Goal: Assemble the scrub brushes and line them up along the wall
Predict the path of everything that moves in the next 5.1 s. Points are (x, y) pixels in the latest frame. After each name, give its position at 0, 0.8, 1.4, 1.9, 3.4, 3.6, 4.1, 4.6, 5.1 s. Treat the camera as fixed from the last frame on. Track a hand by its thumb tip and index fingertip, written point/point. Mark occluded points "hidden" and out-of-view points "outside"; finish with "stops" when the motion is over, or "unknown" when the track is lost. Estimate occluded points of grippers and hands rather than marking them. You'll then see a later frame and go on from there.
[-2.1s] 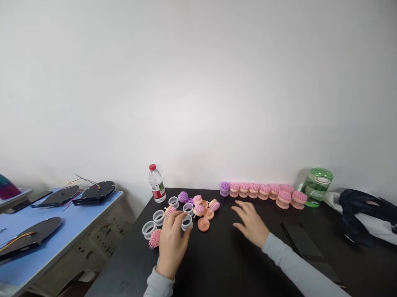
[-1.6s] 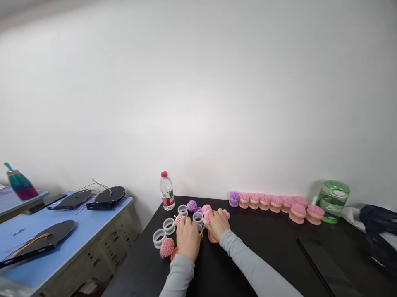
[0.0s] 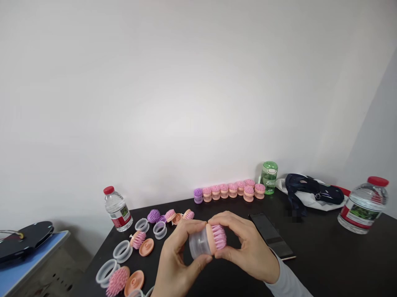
clear plastic brush body: (199, 243) (191, 240) (188, 238) (191, 236) (166, 242) (165, 240) (165, 240) (187, 225) (197, 223)
pink bristle head: (216, 238) (209, 235) (206, 238) (208, 237) (153, 237) (151, 237) (151, 239) (172, 225) (182, 224)
peach round cap: (178, 245) (178, 245) (178, 245) (178, 245) (178, 245) (178, 245) (178, 250) (206, 225) (208, 224)
left hand: (212, 254)/(205, 229) (201, 247)/(197, 224) (198, 248)/(194, 223) (201, 244)/(196, 223) (161, 240)/(152, 229) (158, 239)/(151, 229) (158, 240)/(152, 233) (178, 225)/(178, 217) (193, 225)/(185, 214)
right hand: (210, 255)/(209, 228) (202, 257)/(204, 218) (201, 252)/(200, 225) (202, 258)/(200, 222) (185, 216)/(187, 209) (188, 219)/(189, 211) (181, 255)/(170, 249) (205, 226)/(199, 215) (210, 242)/(204, 209)

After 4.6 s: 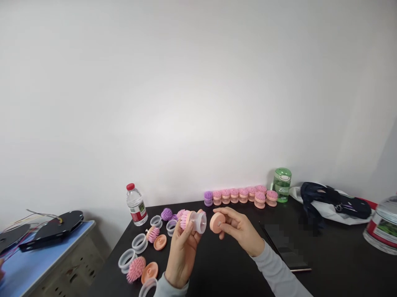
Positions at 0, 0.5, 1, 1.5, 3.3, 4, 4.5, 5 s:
clear plastic brush body: (200, 222) (210, 218) (215, 225) (219, 231) outside outside hidden hidden
pink bristle head: (187, 219) (197, 216) (203, 222) (206, 228) outside outside (228, 251) (248, 198)
peach round cap: (217, 223) (221, 215) (228, 217) (232, 223) outside outside (247, 232) (248, 205)
left hand: (192, 220)/(192, 213) (206, 220)/(199, 210) (218, 234)/(204, 214) (221, 243)/(209, 225) outside unknown
right hand: (217, 224)/(210, 214) (222, 236)/(216, 207) (226, 245)/(218, 209) (230, 245)/(220, 215) outside outside/(230, 287) (231, 260)/(226, 245) (247, 197)/(248, 192)

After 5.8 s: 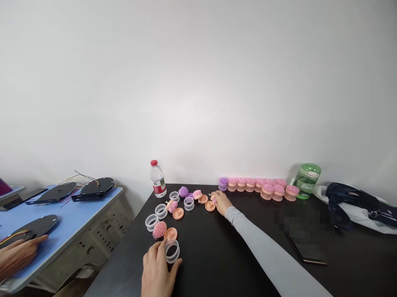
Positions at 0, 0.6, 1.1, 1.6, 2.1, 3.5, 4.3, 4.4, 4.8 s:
clear plastic brush body: (172, 251) (205, 239) (224, 244) (225, 246) (227, 250) (228, 242) (226, 251) (226, 250) (209, 225)
pink bristle head: (214, 199) (229, 241) (237, 244) (239, 244) (242, 251) (241, 242) (236, 248) (235, 247) (200, 224)
left hand: (173, 256)/(169, 241) (205, 249)/(207, 228) (234, 255)/(235, 237) (232, 258)/(232, 238) (240, 263)/(234, 247) (237, 251)/(231, 235) (234, 258)/(236, 241) (233, 256)/(234, 240) (209, 230)/(200, 217)
right hand: (210, 198)/(210, 193) (233, 233)/(222, 226) (240, 233)/(230, 236) (235, 256)/(233, 236) (241, 262)/(234, 247) (240, 255)/(240, 225) (238, 262)/(232, 243) (237, 260)/(231, 239) (211, 210)/(212, 202)

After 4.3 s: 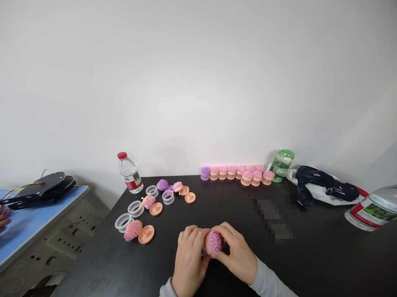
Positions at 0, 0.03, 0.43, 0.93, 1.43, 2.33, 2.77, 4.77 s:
clear plastic brush body: (246, 180) (246, 180) (246, 180) (246, 180) (246, 180) (246, 180) (246, 180) (234, 182)
clear plastic brush body: (204, 246) (204, 245) (187, 221) (186, 222) (203, 234) (205, 241) (207, 237) hidden
pink bristle head: (213, 243) (213, 242) (176, 223) (174, 225) (193, 235) (195, 237) (196, 238) (234, 176)
peach round cap: (190, 197) (190, 197) (190, 197) (197, 213) (211, 235) (213, 244) (215, 237) (233, 185)
left hand: (212, 251)/(214, 235) (211, 250)/(213, 234) (187, 226)/(178, 213) (186, 224)/(177, 216) (205, 240)/(198, 226) (204, 238)/(202, 242) (210, 249)/(202, 231) (195, 246)/(201, 221)
right hand: (216, 254)/(211, 237) (215, 252)/(210, 233) (191, 203)/(193, 195) (196, 218)/(194, 209) (216, 247)/(208, 227) (217, 247)/(207, 233) (215, 259)/(211, 226) (230, 178)/(231, 172)

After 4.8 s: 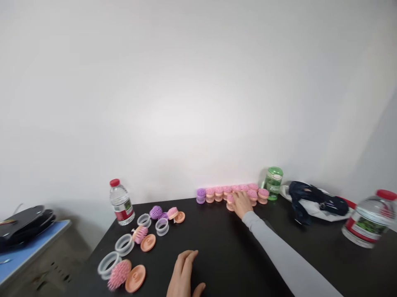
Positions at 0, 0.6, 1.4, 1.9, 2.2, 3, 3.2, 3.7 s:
clear plastic brush body: (231, 204) (244, 201) stops
clear plastic brush body: (109, 265) (109, 265) (109, 265) (163, 247) (188, 257) (215, 254) (220, 255) (209, 257)
pink bristle head: (120, 275) (120, 275) (186, 254) (187, 254) (203, 259) (234, 251) (236, 246) (225, 251)
left hand: (194, 288)/(199, 254) (122, 246)/(116, 243) unknown
right hand: (227, 200)/(227, 194) (211, 251)/(203, 245) outside/(171, 285) (193, 263)/(183, 247) (205, 261)/(198, 246) (231, 270)/(224, 228) (236, 254)/(230, 246) (227, 287)/(219, 231)

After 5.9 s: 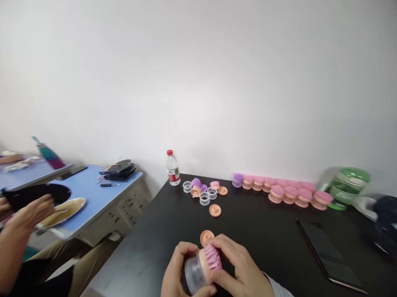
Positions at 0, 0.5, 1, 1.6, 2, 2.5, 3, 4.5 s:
clear plastic brush body: (195, 274) outside outside hidden outside (213, 241) (311, 274) (198, 241)
pink bristle head: (211, 261) outside outside outside outside (228, 241) (340, 291) (188, 232)
left hand: (215, 291)/(198, 254) outside outside unknown
right hand: (209, 274)/(204, 254) outside outside unknown

